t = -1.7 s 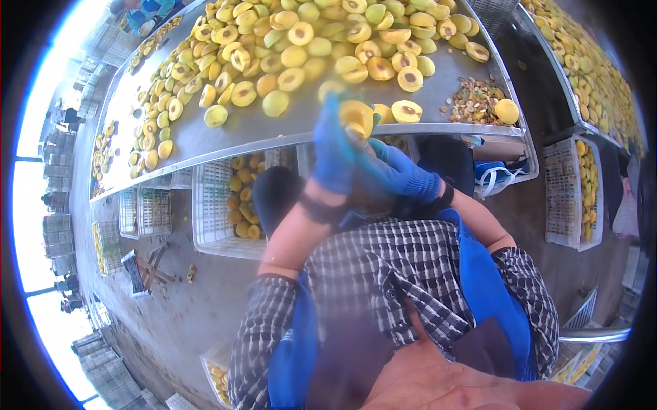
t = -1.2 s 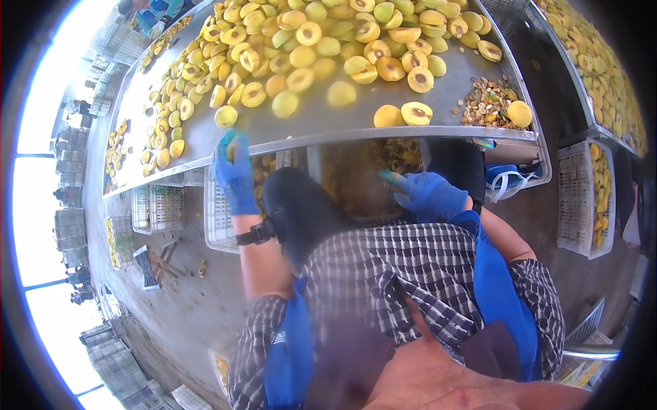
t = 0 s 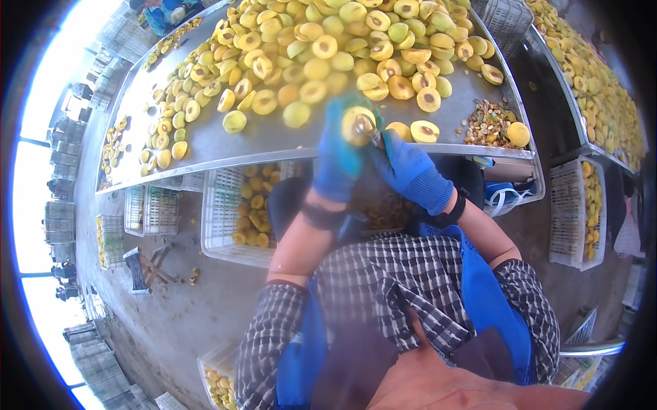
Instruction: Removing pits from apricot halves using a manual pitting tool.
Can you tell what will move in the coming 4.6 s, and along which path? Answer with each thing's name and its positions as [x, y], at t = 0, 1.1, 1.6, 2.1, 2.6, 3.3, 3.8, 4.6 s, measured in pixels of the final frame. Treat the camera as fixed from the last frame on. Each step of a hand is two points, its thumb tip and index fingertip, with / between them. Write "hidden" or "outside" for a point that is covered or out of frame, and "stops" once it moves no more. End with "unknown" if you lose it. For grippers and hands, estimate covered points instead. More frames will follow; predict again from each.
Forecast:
metal pitting tool: [372, 133] [371, 193] [396, 190] [401, 185] [372, 137] [394, 193] [384, 172] [362, 131]
yellow apricot half: [357, 125] [308, 145] hidden hidden hidden hidden hidden hidden
yellow apricot half: [397, 132] [397, 132] [397, 132] [384, 115] [355, 118] hidden hidden hidden
yellow apricot half: [424, 131] [424, 131] [424, 131] [424, 131] [424, 131] [424, 131] [422, 137] [340, 127]
left hand: [367, 114]/[360, 98] [318, 139]/[307, 120] [378, 125]/[374, 103] [382, 105]/[386, 96] [361, 109]/[354, 89] [294, 134]/[285, 122] [427, 138]/[423, 125] [330, 108]/[345, 96]
right hand: [380, 157]/[386, 145] [388, 210]/[379, 195] [400, 206]/[396, 195] [407, 201]/[403, 188] [375, 151]/[381, 138] [412, 211]/[408, 200] [417, 218]/[407, 211] [370, 148]/[378, 133]

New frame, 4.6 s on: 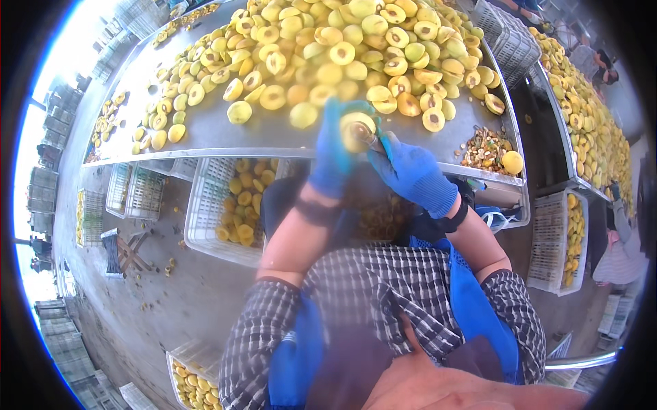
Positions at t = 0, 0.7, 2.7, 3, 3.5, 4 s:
metal pitting tool: [372, 139] [388, 131] [376, 159] [377, 168] [388, 192] [469, 207]
yellow apricot half: [357, 131] [354, 132] [374, 144] [373, 153] [273, 146] [217, 189]
left hand: [349, 111]/[362, 103] [359, 118]/[359, 100] [358, 119]/[375, 128] [355, 124]/[371, 133] [265, 134]/[262, 121] [218, 163]/[212, 169]
right hand: [377, 156]/[386, 143] [382, 156]/[383, 142] [380, 171]/[371, 183] [379, 178]/[362, 183] [398, 207]/[388, 189] [474, 217]/[467, 216]

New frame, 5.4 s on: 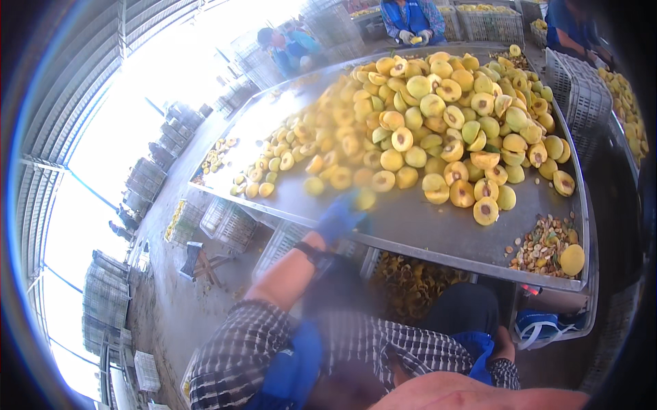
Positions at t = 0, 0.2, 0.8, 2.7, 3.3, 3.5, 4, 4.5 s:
green-handled pitting tool: hidden hidden hidden [460, 235] [415, 240] [423, 246] [429, 240] [418, 250]
greenish-yellow apricot half: [363, 198] [368, 193] [365, 201] [411, 225] [384, 225] [392, 228] [399, 231] [401, 234]
left hand: [363, 209]/[358, 187] [372, 202]/[367, 184] [369, 206]/[363, 182] [397, 207]/[417, 210] [394, 220]/[394, 201] [400, 223]/[400, 201] [408, 222]/[408, 207] [409, 231]/[404, 211]
right hand: [492, 334]/[493, 328] [494, 331]/[493, 328] [491, 326]/[491, 325] [450, 261]/[450, 237] [417, 256]/[425, 239] [429, 266]/[435, 243] [431, 257]/[437, 236] [417, 269]/[423, 242]

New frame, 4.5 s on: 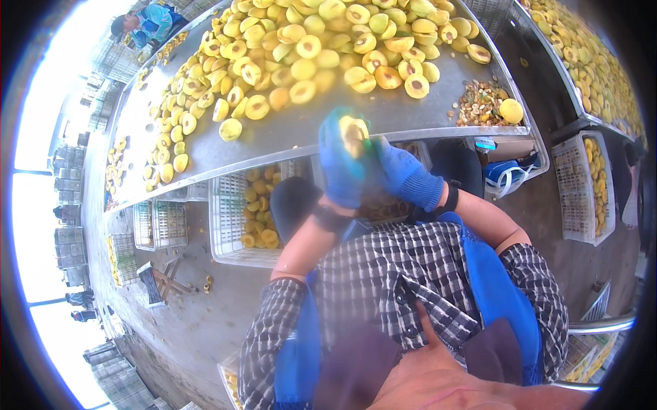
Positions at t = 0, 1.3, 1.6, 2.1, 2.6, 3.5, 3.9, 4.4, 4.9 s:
green-handled pitting tool: [370, 147] [376, 157] [384, 162] [382, 165] [376, 163] [388, 180] [388, 180] [356, 120] [359, 137]
greenish-yellow apricot half: [353, 134] [373, 143] [373, 151] [374, 145] [369, 142] hidden hidden hidden hidden
yellow apricot half: [302, 91] [302, 91] [302, 91] [302, 91] [302, 91] [302, 91] [320, 97] [326, 114] [338, 127]
left hand: [360, 129]/[346, 112] [367, 126]/[373, 125] [375, 138]/[382, 130] [363, 131]/[371, 125] [372, 139]/[367, 120] [247, 117]/[234, 109] [318, 94]/[312, 83] [334, 103]/[322, 84] [345, 108]/[351, 100]
right hand: [377, 164]/[371, 137] [378, 168]/[366, 163] [386, 167]/[374, 165] [383, 169]/[378, 177] [381, 161]/[376, 180] [389, 190]/[390, 183] [390, 188]/[394, 186] [358, 133]/[364, 119] [356, 149]/[357, 140]

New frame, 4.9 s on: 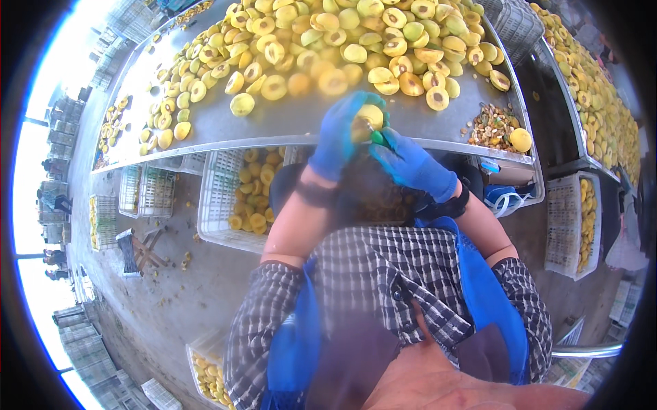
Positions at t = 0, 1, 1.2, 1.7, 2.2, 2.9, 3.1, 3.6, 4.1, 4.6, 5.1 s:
green-handled pitting tool: [377, 136] [393, 188] [393, 191] [406, 110] [392, 144] [388, 141] [386, 142] [378, 144] [388, 148] [394, 164] [397, 190]
yellow apricot half: [333, 82] [333, 82] [335, 81] [359, 105] [367, 116] [383, 126] [385, 127] [393, 125] [395, 131] [399, 143] hidden
left hand: [374, 104]/[377, 98] [321, 89]/[305, 68] [339, 82]/[335, 62] [362, 98]/[365, 88] [382, 114]/[377, 96] [380, 116]/[371, 99] [371, 118]/[371, 103] [373, 121]/[371, 100] [385, 122]/[388, 110] [395, 130]/[398, 125] [265, 119]/[251, 108]
right hand: [372, 147]/[373, 139] [398, 201]/[398, 192] [402, 205]/[394, 194] [390, 122]/[389, 116] [385, 148]/[386, 143] [388, 159]/[385, 134] [385, 160]/[379, 135] [380, 155]/[371, 138] [387, 164]/[388, 146] [399, 181]/[386, 173] [403, 197]/[394, 180]

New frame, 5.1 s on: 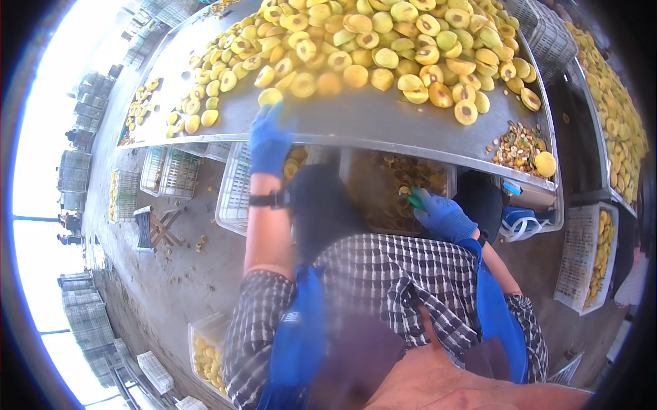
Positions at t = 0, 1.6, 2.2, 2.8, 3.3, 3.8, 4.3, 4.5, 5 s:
green-handled pitting tool: [416, 200] [396, 163] [406, 165] [420, 199] [437, 183] [426, 161] [407, 141] [407, 145] [407, 160]
orange-yellow apricot half: [328, 84] [392, 135] [405, 142] hidden hidden hidden hidden hidden hidden
yellow apricot half: [303, 85] [303, 85] [303, 85] [303, 85] [333, 80] [361, 105] [385, 130] [386, 133] [408, 137]
left hand: [291, 116]/[278, 103] [395, 133]/[392, 115] [416, 146]/[410, 118] [270, 128]/[263, 117] [332, 83]/[327, 75] [353, 91]/[360, 79] [380, 116]/[387, 100] [385, 121]/[389, 103] [404, 128]/[412, 114]
right hand: [420, 208]/[414, 189] [391, 180]/[392, 160] [407, 178]/[395, 173] [423, 206]/[421, 192] [433, 191]/[429, 174] [427, 175]/[419, 162] [407, 158]/[417, 139] [416, 163]/[416, 137] [404, 171]/[397, 156]

